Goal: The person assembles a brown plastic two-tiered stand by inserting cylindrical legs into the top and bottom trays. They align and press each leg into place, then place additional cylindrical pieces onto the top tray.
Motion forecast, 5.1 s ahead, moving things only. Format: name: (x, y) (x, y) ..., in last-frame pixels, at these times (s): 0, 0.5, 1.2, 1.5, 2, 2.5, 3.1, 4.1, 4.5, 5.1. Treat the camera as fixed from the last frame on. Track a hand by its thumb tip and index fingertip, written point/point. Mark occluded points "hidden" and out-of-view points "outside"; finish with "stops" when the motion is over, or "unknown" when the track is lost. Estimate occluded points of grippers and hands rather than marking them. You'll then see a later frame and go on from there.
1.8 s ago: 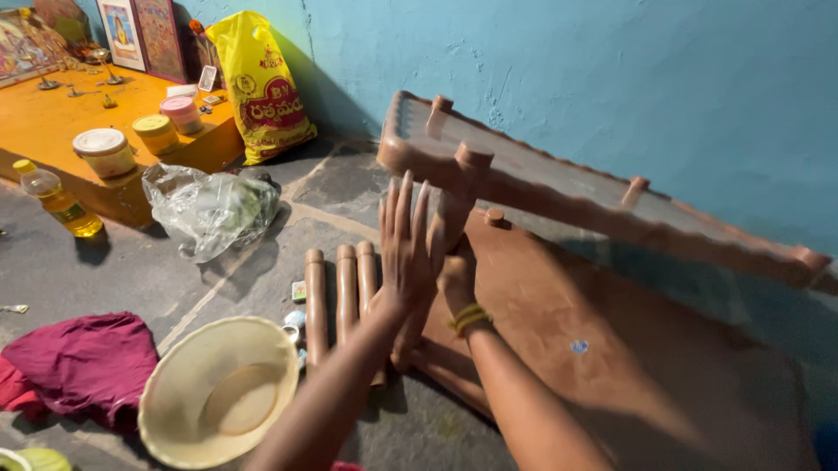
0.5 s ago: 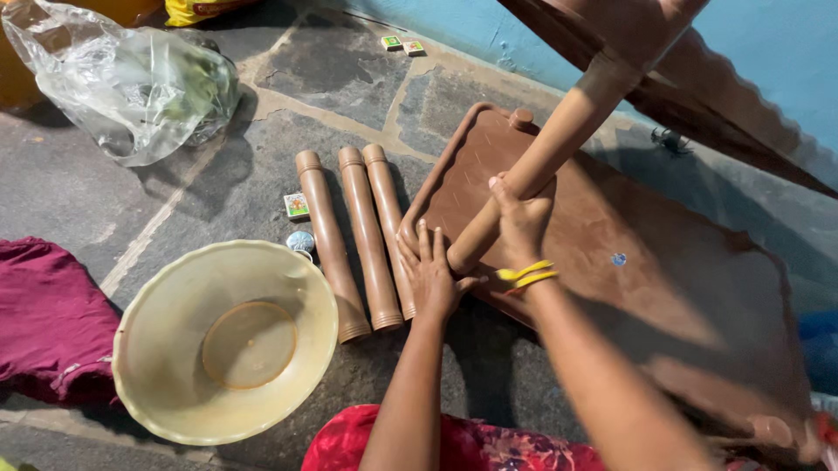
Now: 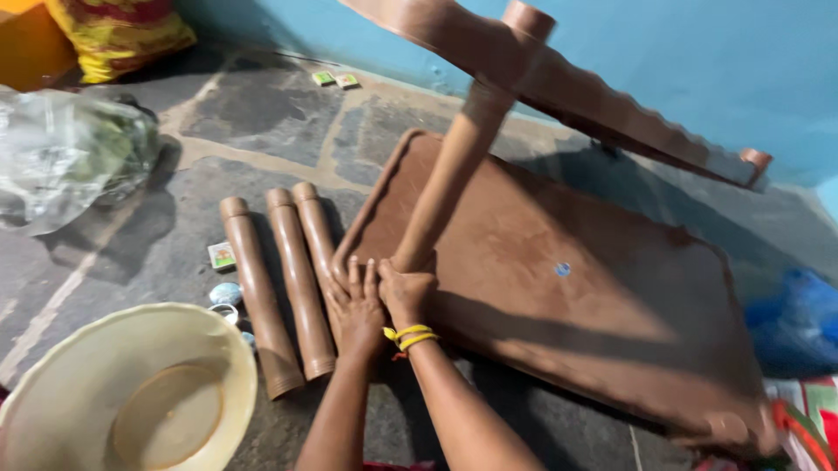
brown plastic tray: (563, 81) (546, 82) (566, 108) (564, 108) (587, 93) (597, 94) (597, 88) (584, 64) (549, 59) (503, 42)
brown plastic tray with feet: (557, 281) (563, 273) (559, 280) (560, 281) (668, 348) stops
brown cylindrical leg: (449, 173) (431, 185) (429, 181) (427, 181) (429, 211) (434, 197) (449, 176) (442, 207) (420, 286) (401, 321)
left hand: (379, 293)/(371, 260) (410, 317)/(376, 266) (424, 239)/(409, 227) (426, 240)/(411, 230) (460, 229)/(427, 201) (468, 151)/(431, 118) (475, 159)/(435, 123) (475, 192)/(442, 174) (456, 211)/(436, 180) (448, 274)/(433, 254)
right hand: (385, 257)/(407, 254) (389, 288)/(409, 265) (453, 327)/(444, 290) (453, 333)/(445, 291) (521, 200)/(513, 211) (567, 111)/(558, 113) (579, 108)/(556, 121) (585, 105)/(579, 108) (566, 99)/(554, 103) (544, 128)/(552, 133)

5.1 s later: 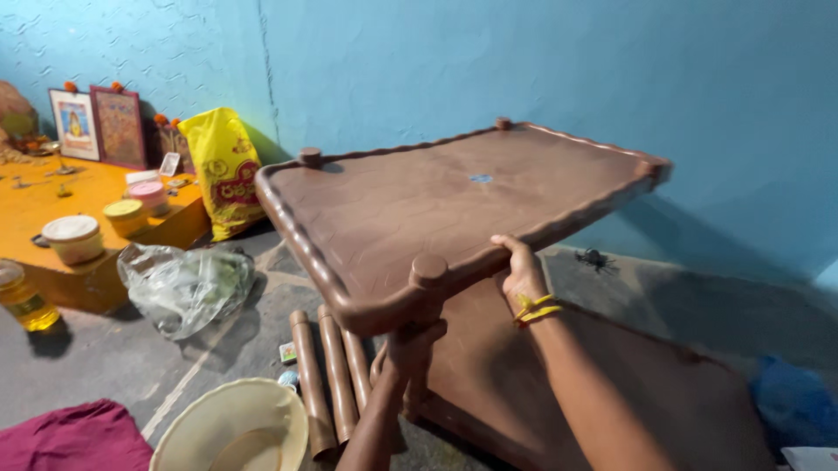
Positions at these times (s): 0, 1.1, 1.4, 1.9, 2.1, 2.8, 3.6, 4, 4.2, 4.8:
brown plastic tray: (465, 194) (339, 223) (364, 225) (380, 213) (387, 211) (394, 209) (383, 217) (376, 223) (379, 237) (370, 247)
brown plastic tray with feet: (602, 386) (602, 386) (602, 386) (602, 386) (602, 386) (602, 386) (608, 380) (588, 330) (585, 307) (682, 320)
brown cylindrical leg: (415, 373) (431, 379) (443, 384) (479, 363) (445, 332) (443, 328) (464, 334) (477, 320) (498, 317) (477, 335)
left hand: (446, 337)/(437, 325) (459, 305)/(442, 293) (454, 319)/(435, 305) (373, 283)/(393, 240) (381, 268)/(404, 242) (406, 263)/(422, 249) (380, 269)/(400, 244) (402, 287)/(424, 245) (452, 282)/(464, 249) (486, 278)/(495, 250)
right hand: (498, 237)/(506, 240) (382, 267)/(389, 235) (376, 335)/(385, 274) (435, 292)/(460, 249) (423, 318)/(448, 291) (430, 315)/(457, 294) (552, 408)/(607, 447) (564, 358)/(565, 368) (572, 341)/(593, 343) (468, 280)/(490, 253)

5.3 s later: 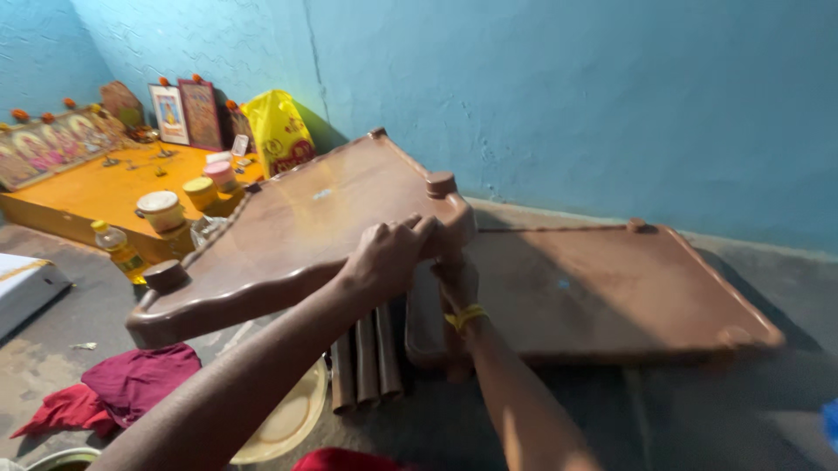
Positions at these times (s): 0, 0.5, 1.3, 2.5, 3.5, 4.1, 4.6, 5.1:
brown plastic tray: (314, 222) (346, 222) (363, 213) (363, 216) (389, 220) (405, 252) (418, 256) (464, 281)
brown plastic tray with feet: (570, 290) (577, 281) (585, 274) (586, 286) (686, 255) (708, 326) (726, 337) (751, 348)
brown cylindrical leg: (453, 307) (467, 293) (479, 311) (493, 310) (550, 293) (552, 336) (554, 335) (560, 315)
left hand: (408, 262)/(427, 225) (461, 240)/(496, 200) (462, 252)/(499, 216) (494, 195)/(503, 186) (508, 164)/(515, 156) (563, 217)/(570, 207) (572, 221)/(580, 209) (587, 282)/(603, 235)
right hand: (433, 269)/(441, 255) (453, 249)/(469, 240) (457, 266)/(476, 246) (549, 342)/(556, 371) (657, 314)/(652, 317) (523, 279)/(537, 259) (535, 276)/(546, 261) (538, 270)/(538, 253)

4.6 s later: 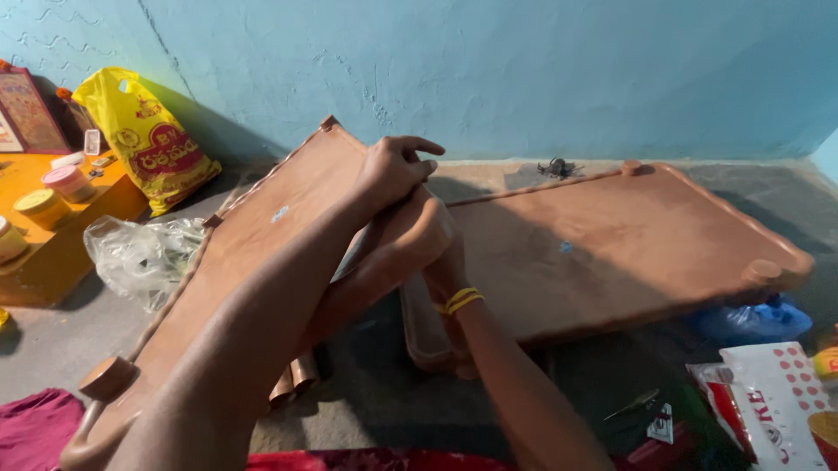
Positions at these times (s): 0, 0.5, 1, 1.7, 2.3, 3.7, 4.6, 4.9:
brown plastic tray: (268, 235) (270, 244) (200, 229) (194, 235) (201, 246) (203, 195) (148, 174) (198, 212)
brown cylindrical leg: (445, 288) (448, 267) (406, 220) (414, 218) (411, 225) (397, 205) (397, 216) (400, 212)
left hand: (430, 167)/(438, 153) (445, 228)/(448, 174) (385, 183)/(396, 156) (385, 186)/(400, 152) (385, 192)/(393, 150) (378, 163)/(389, 146) (337, 139)/(325, 110) (344, 169)/(361, 142)
right hand: (416, 232)/(426, 215) (417, 226)/(416, 208) (383, 203)/(399, 193) (387, 203)/(405, 191) (383, 203)/(400, 192) stops

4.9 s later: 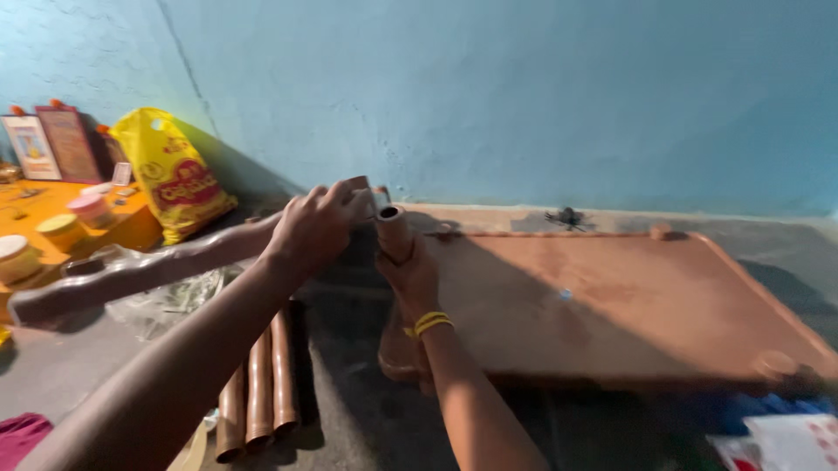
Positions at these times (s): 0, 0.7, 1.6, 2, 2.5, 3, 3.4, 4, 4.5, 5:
brown plastic tray: (209, 251) (293, 300) (309, 307) stops
brown plastic tray with feet: (576, 304) (560, 305) (553, 291) (548, 293) (559, 296) (576, 298) (560, 299) (570, 270) (535, 276) (526, 278)
brown cylindrical leg: (402, 262) (398, 276) (380, 285) (384, 333) (367, 266) (412, 274) (381, 271) (436, 293) (404, 275) (382, 251)
left hand: (344, 218)/(363, 192) (372, 424)/(384, 392) (427, 364)/(381, 333) (418, 362)/(383, 346) (419, 346)/(397, 331) (435, 337)/(397, 308) (489, 405)/(494, 364) (566, 338)/(574, 310) (537, 350)/(544, 332) (497, 401)/(499, 365)
right hand: (379, 252)/(403, 241) (389, 299)/(412, 267) (485, 380)/(529, 380) (512, 367)/(517, 372) (515, 373)/(513, 369) (483, 416)/(503, 391) (583, 366)/(580, 372) (633, 336)/(630, 320) (572, 340)/(561, 332) (483, 383)/(505, 358)

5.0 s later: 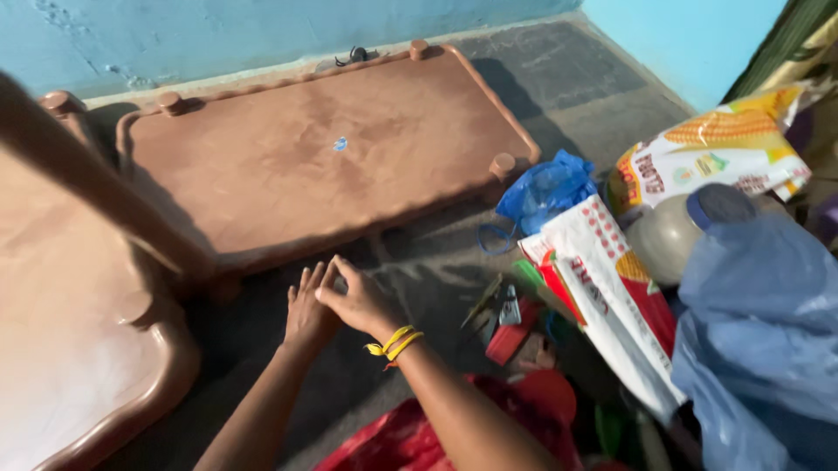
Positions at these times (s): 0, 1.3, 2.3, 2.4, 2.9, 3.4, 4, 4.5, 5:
brown plastic tray: (59, 301) (59, 301) (26, 267) (13, 266) outside outside outside outside outside
left hand: (342, 298)/(332, 262) outside outside outside outside outside outside outside outside
right hand: (317, 290)/(335, 253) outside (90, 380)/(125, 344) (65, 383)/(87, 333) outside outside outside/(25, 423) outside outside

